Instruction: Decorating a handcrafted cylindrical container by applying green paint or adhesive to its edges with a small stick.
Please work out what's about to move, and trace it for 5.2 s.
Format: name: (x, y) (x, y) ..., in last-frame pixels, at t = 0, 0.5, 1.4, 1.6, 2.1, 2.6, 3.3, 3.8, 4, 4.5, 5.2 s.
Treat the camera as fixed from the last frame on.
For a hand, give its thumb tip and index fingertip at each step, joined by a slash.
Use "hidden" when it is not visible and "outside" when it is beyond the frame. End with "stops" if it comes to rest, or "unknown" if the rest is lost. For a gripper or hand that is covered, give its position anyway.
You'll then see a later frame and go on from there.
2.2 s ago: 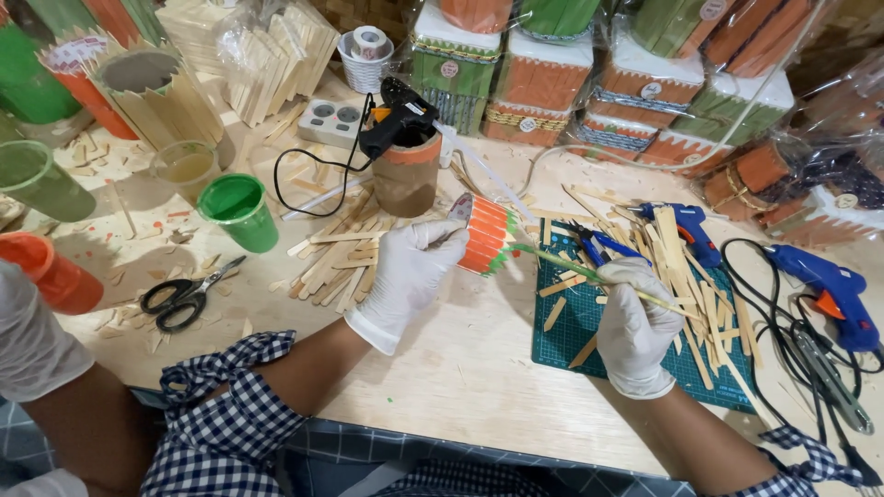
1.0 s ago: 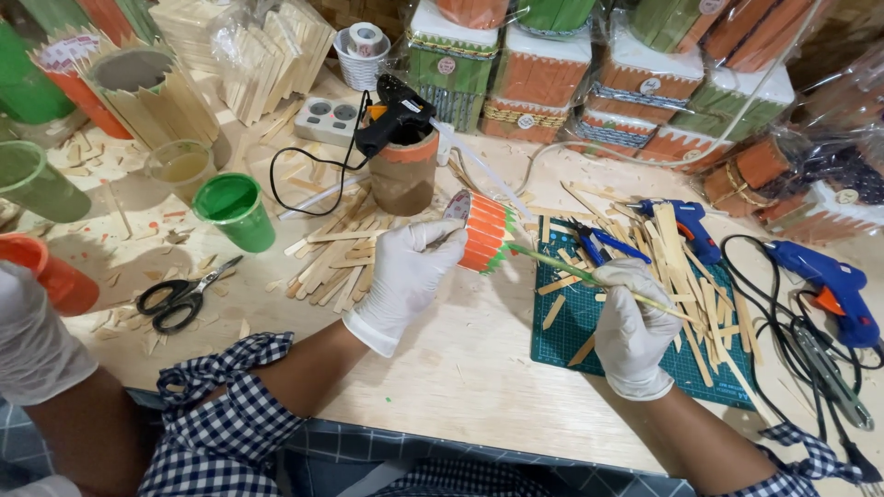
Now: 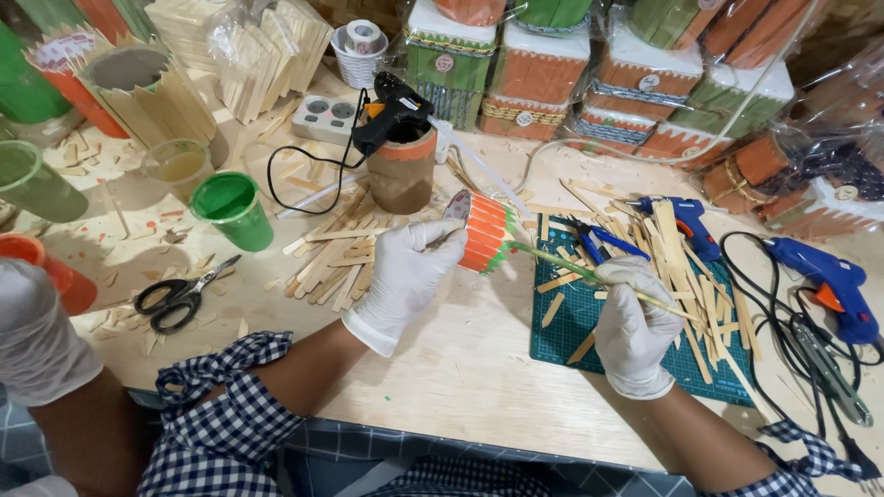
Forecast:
thin green-stained paintbrush: (604, 282) (603, 283) (623, 279) (620, 281) (608, 280) (613, 279) (615, 282) (612, 283) (615, 286) (616, 284) (631, 283)
right hand: (618, 282)/(602, 276) (616, 283)/(601, 277) (655, 277)/(634, 276) (649, 278)/(629, 278) (627, 278)/(611, 276) (631, 275)/(614, 275) (635, 276)/(617, 278) (632, 282)/(614, 279) (643, 287)/(622, 280) (637, 282)/(616, 279) (670, 282)/(643, 281)

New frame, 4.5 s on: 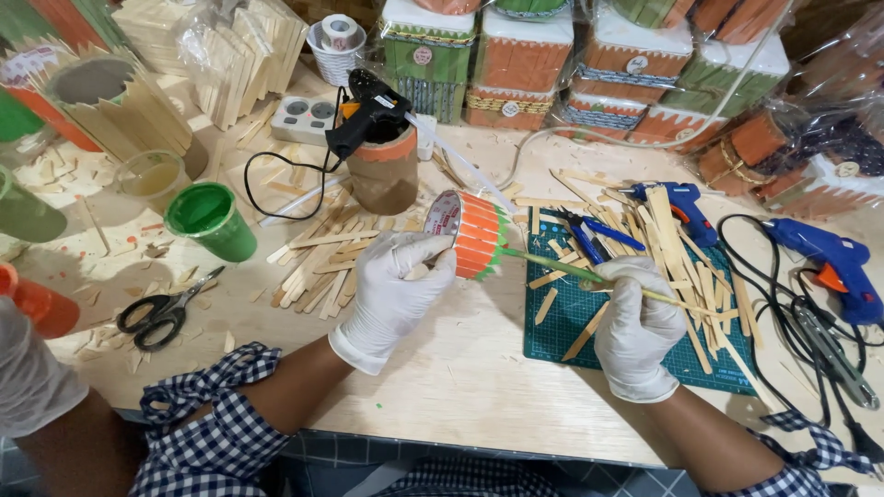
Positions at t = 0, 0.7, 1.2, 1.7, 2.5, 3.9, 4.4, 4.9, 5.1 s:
small orange stick container with green rim: (467, 235) (472, 237) (475, 244) (474, 244) (489, 285) (466, 303) (439, 282) (454, 292) (454, 285)
thin green-stained paintbrush: (605, 282) (621, 280) (611, 277) (617, 279) (692, 249) (709, 255) (698, 276) (672, 354) (671, 361)
left hand: (456, 253)/(452, 240) (447, 248)/(444, 235) (455, 249)/(454, 240) (455, 247)/(453, 238) (459, 263)/(464, 253) (439, 273)/(447, 269) (391, 280)/(398, 278) (407, 296)/(414, 289) (417, 304)/(433, 280)
right hand: (626, 280)/(605, 276) (660, 278)/(633, 277) (642, 277)/(619, 273) (645, 278)/(622, 276) (714, 242)/(699, 245) (731, 247)/(716, 248) (724, 280)/(699, 274) (704, 393)/(698, 366) (698, 393)/(686, 367)

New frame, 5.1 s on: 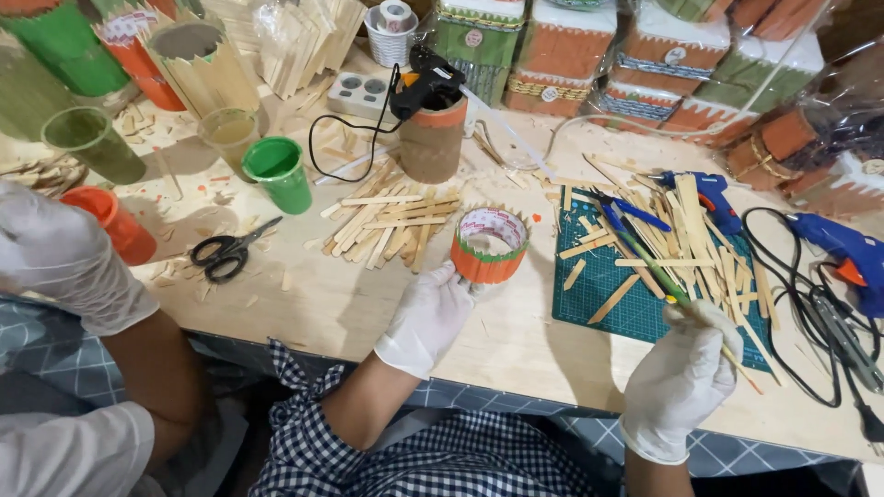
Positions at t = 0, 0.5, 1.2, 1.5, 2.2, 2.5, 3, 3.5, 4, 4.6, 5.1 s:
small orange stick container with green rim: (489, 244) (480, 234) (487, 231) (485, 233) (489, 250) (495, 265) (485, 207) (477, 231) stops
thin green-stained paintbrush: (691, 306) (673, 314) (673, 319) (678, 321) (678, 324) (668, 340) (658, 244) (623, 265) (612, 257) (613, 262) (618, 263)
left hand: (454, 259)/(469, 240) (462, 263)/(455, 230) (465, 259)/(470, 243) (456, 256)/(467, 245) (475, 293)/(483, 282) (480, 308)/(482, 296) (466, 242)/(463, 240) (463, 262)/(467, 253) stops
right hand: (714, 333)/(704, 312) (695, 334)/(683, 314) (697, 339)/(684, 319) (700, 342)/(688, 322) (698, 343)/(690, 324) (701, 357)/(686, 337) (694, 231)/(669, 237) (647, 258)/(634, 249) (637, 247)/(617, 253) (642, 249)/(616, 251) (649, 253)/(631, 253)

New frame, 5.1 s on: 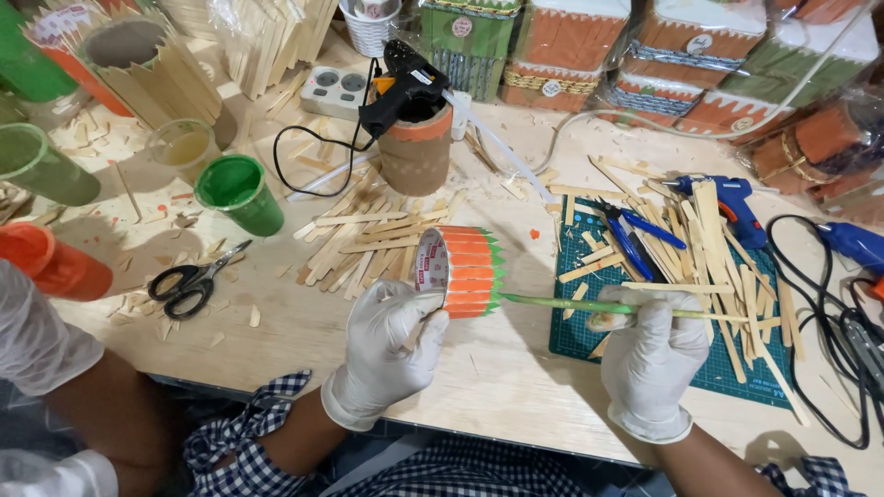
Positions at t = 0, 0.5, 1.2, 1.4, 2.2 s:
right hand: (660, 300)/(638, 296) (658, 308)/(642, 299) (658, 310)/(641, 307) (644, 312)/(636, 305) (665, 303)/(636, 298)

